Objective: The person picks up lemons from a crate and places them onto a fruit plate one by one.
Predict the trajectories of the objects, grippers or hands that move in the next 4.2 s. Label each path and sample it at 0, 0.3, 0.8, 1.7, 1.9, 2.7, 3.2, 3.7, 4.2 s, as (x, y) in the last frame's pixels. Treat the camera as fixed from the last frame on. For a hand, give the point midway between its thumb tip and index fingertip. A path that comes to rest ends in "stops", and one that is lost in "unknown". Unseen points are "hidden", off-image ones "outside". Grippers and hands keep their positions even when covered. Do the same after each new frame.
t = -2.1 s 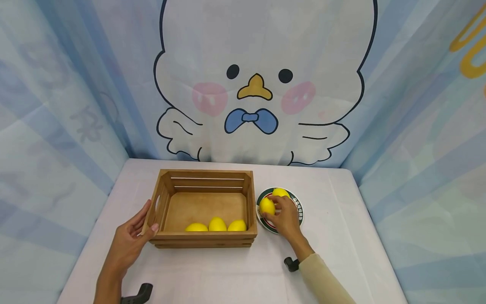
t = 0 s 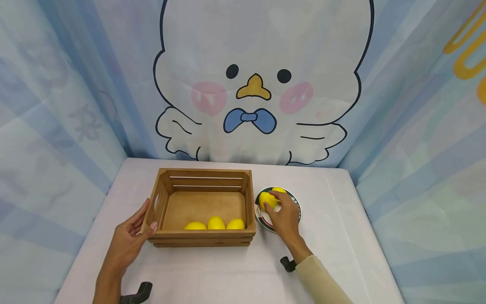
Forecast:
right hand: (268, 196) (265, 190) (263, 187) (252, 188) (251, 189) (246, 192) (240, 193) (231, 195) (226, 197)

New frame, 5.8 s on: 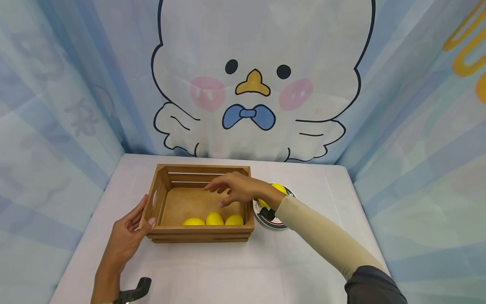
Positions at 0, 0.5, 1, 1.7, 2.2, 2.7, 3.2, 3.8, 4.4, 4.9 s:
right hand: (213, 198) (211, 205) (211, 207) (212, 207) (213, 210) (211, 215) (214, 220) stops

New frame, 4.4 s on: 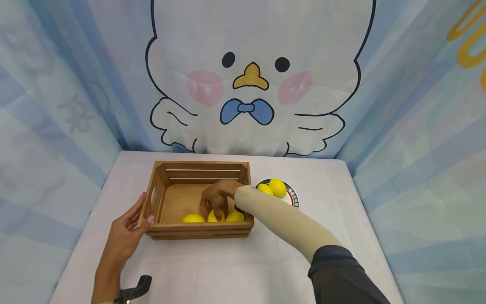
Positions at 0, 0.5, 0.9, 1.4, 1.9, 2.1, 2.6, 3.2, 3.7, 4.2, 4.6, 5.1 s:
yellow lemon: (216, 217) (215, 215) (214, 215) (212, 213) (210, 210) (208, 208) (208, 203) (210, 199) (212, 195) (214, 191) (216, 189) (219, 187)
right hand: (216, 218) (215, 216) (213, 215) (211, 214) (209, 209) (208, 207) (209, 203) (212, 199) (212, 196) (214, 193) (215, 190) (220, 187)

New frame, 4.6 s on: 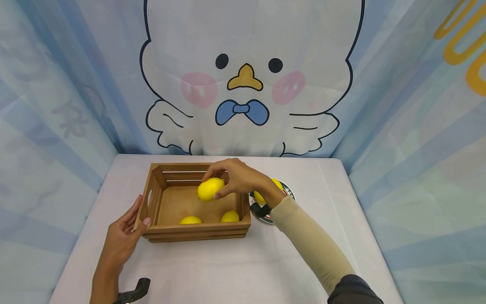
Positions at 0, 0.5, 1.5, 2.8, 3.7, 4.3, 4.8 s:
yellow lemon: (211, 189) (215, 187) (221, 184) (232, 189) (235, 193) (237, 194) (247, 190)
right hand: (211, 190) (216, 188) (221, 185) (233, 188) (236, 192) (238, 192) (248, 188)

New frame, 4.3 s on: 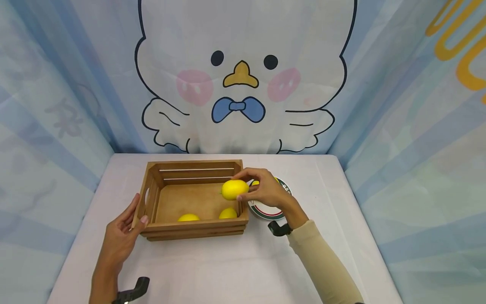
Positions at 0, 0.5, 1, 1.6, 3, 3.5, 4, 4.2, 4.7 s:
yellow lemon: (235, 190) (244, 187) (250, 186) (257, 187) (259, 191) (259, 192) (262, 193) stops
right hand: (235, 188) (245, 185) (252, 184) (259, 186) (261, 189) (262, 190) (264, 190) stops

